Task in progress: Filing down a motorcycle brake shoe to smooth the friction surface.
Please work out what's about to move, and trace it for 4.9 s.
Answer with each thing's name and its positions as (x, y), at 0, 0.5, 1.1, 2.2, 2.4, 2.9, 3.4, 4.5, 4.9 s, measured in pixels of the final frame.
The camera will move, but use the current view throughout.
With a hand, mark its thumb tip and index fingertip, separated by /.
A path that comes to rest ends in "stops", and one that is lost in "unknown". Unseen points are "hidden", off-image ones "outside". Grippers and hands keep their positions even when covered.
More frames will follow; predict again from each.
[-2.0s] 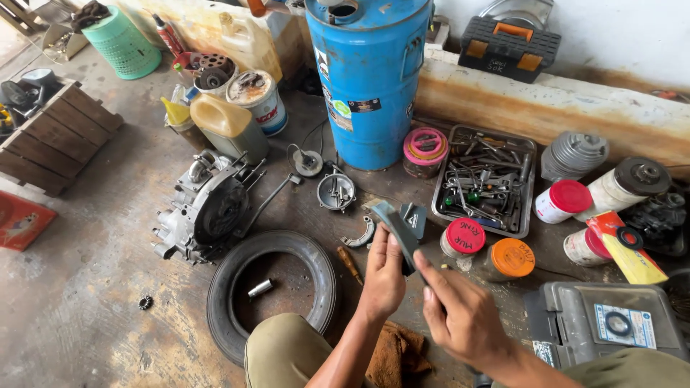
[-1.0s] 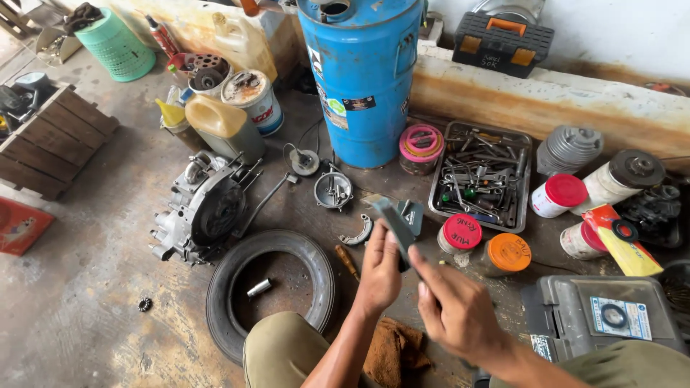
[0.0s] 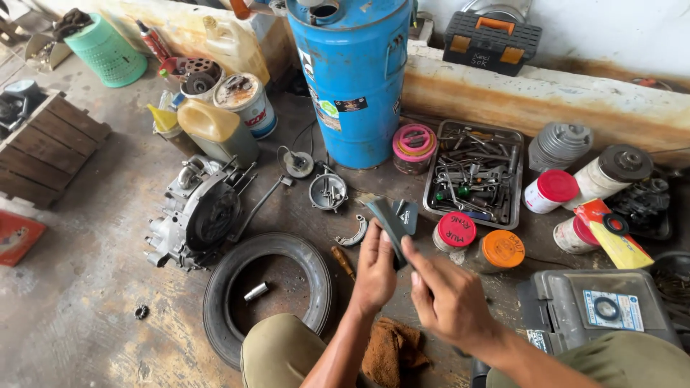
curved brake shoe with grooved lining: (385, 225) (379, 217) (390, 221) (380, 214) (377, 214) (384, 223) (372, 212) (378, 221) (378, 219)
left hand: (391, 232)/(404, 232) (385, 226)/(398, 226) (396, 234)/(407, 235) (382, 227)/(396, 218) (379, 227)/(395, 217) (387, 233)/(400, 216) (375, 230)/(380, 210) (385, 230)/(400, 221) (385, 231)/(394, 212)
right hand: (416, 273)/(407, 237) (414, 279)/(406, 244) (419, 265)/(412, 232) (418, 272)/(409, 235) (417, 278)/(409, 239) (417, 266)/(409, 227) (411, 287)/(402, 248) (414, 267)/(405, 231) (414, 265)/(405, 229)

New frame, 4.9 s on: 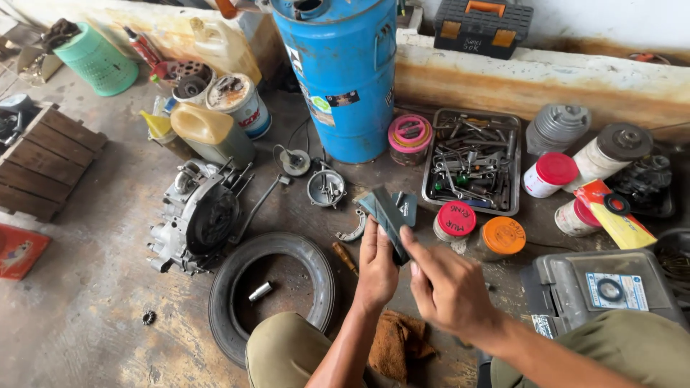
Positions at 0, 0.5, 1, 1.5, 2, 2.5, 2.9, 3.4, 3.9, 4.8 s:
flat metal file with black and yellow handle: (400, 225) (396, 242) (403, 231) (398, 232) (397, 249) (407, 227) (404, 248) (407, 227) (401, 248) (401, 252)
right hand: (416, 263)/(405, 227) (416, 278)/(404, 243) (418, 269)/(409, 233) (418, 265)/(406, 231) (416, 289)/(404, 252) (420, 262)/(410, 228) (421, 287)/(408, 252) (422, 261)/(411, 228) (419, 284)/(408, 250) (418, 290)/(406, 256)

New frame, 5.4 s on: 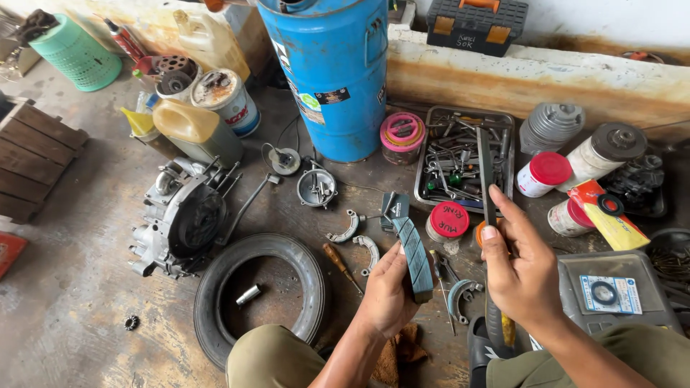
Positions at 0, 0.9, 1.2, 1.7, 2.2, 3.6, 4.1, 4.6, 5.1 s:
curved brake shoe with grooved lining: (415, 254) (419, 254) (387, 241) (391, 237) (392, 242) (377, 230) (373, 225) (381, 227) (384, 227)
flat metal file with black and yellow handle: (488, 203) (489, 197) (572, 174) (622, 167) (446, 230) (398, 245) (399, 246) (398, 233) (400, 229)
left hand: (407, 248)/(427, 242) (413, 254)/(428, 251) (377, 237)/(397, 235) (381, 233)/(390, 228) (377, 232)/(384, 225) (383, 236)/(392, 229) (379, 232)/(388, 220) (385, 234)/(394, 230) (388, 239)/(396, 222)
right hand: (485, 238)/(492, 195) (485, 228)/(492, 187) (567, 197)/(590, 154) (609, 183)/(642, 145) (451, 252)/(448, 205) (412, 279)/(401, 245) (413, 285)/(398, 249) (411, 272)/(400, 235) (412, 264)/(398, 224)

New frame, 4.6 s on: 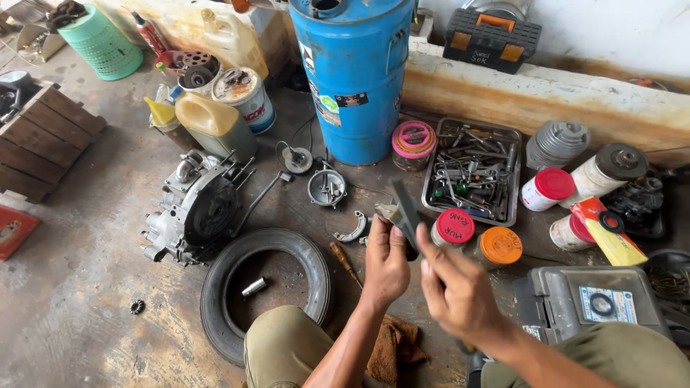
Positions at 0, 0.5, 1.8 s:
flat metal file with black and yellow handle: (415, 224) (418, 221) (412, 242)
right hand: (424, 263)/(418, 226) (426, 255)/(416, 215) (420, 280)/(409, 242)

